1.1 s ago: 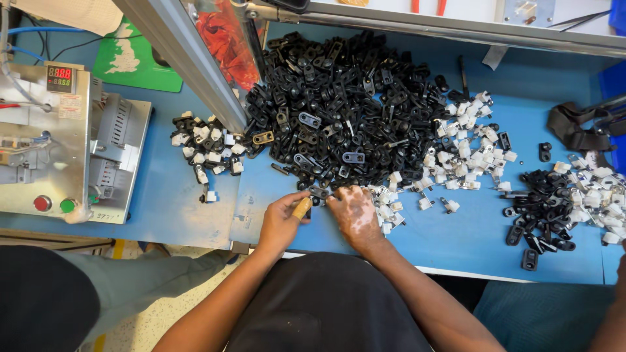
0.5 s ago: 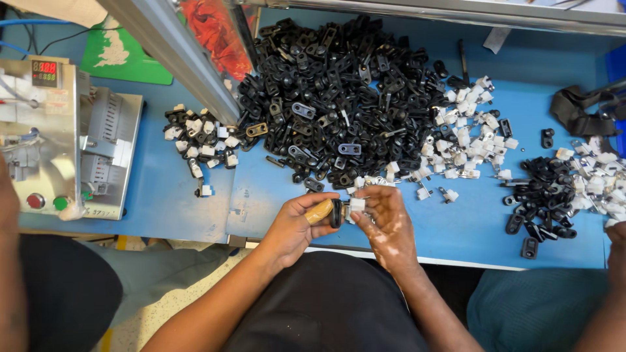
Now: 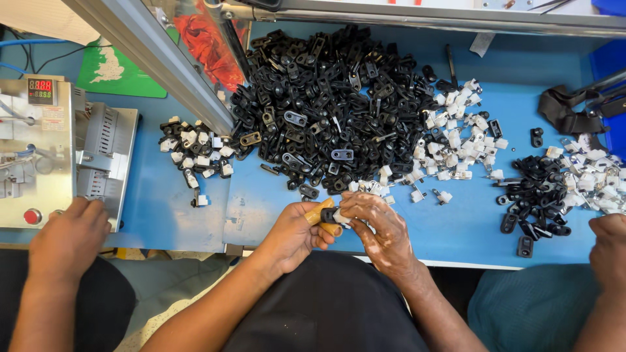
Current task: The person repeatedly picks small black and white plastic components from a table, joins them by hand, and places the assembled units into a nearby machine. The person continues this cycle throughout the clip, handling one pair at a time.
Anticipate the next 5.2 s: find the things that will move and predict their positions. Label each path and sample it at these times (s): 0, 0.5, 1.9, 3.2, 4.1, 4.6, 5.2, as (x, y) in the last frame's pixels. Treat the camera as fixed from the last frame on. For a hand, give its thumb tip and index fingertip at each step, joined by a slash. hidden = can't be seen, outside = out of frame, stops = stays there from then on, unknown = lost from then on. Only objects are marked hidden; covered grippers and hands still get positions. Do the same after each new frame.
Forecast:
black plastic oblong part: (329, 215) (335, 203) (347, 207) (354, 223) hidden hidden hidden
white plastic block with metal tab: (341, 216) (342, 200) (369, 213) (341, 230) hidden hidden hidden
black plastic oblong part: hidden hidden hidden hidden hidden (309, 190) (335, 205)
white plastic block with metal tab: hidden hidden hidden hidden hidden (344, 184) (353, 200)
left hand: (324, 203)/(333, 217) (329, 213)/(330, 184) (334, 210)/(333, 194) (336, 217)/(342, 200) (295, 185)/(289, 171) (300, 189)/(307, 175) (325, 199)/(332, 189)
right hand: (349, 222)/(346, 212) (341, 215)/(345, 192) (348, 213)/(357, 208) (322, 250)/(357, 208) (340, 222)/(336, 207) (350, 193)/(348, 186) (349, 208)/(351, 192)

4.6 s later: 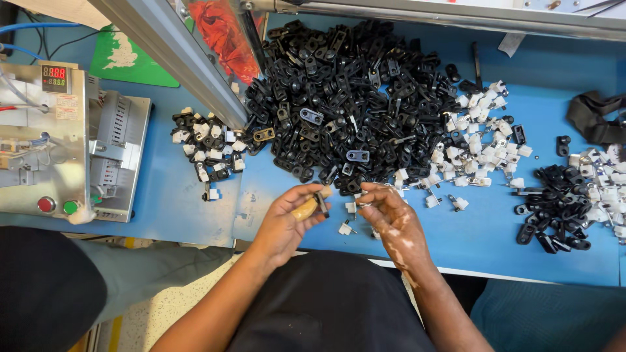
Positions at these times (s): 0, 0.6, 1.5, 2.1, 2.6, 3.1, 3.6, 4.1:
black plastic oblong part: (321, 203) (348, 223) (360, 233) (366, 236) (365, 235) (356, 237) (343, 242) (354, 266)
white plastic block with metal tab: (358, 200) (367, 220) (366, 225) (378, 239) (395, 236) (375, 247) (356, 259) (342, 281)
left hand: (312, 202)/(320, 188) (338, 217)/(346, 205) (351, 239)/(357, 208) (352, 243)/(352, 224) (349, 240)/(355, 222) (344, 263)/(341, 242) (341, 255)/(332, 233) (343, 262)/(342, 247)
right hand: (364, 210)/(362, 202) (363, 227)/(366, 210) (363, 241)/(370, 217) (364, 250)/(383, 229) (371, 236)/(380, 228) (360, 246)/(372, 236) (347, 266)/(356, 243) (322, 285)/(357, 273)

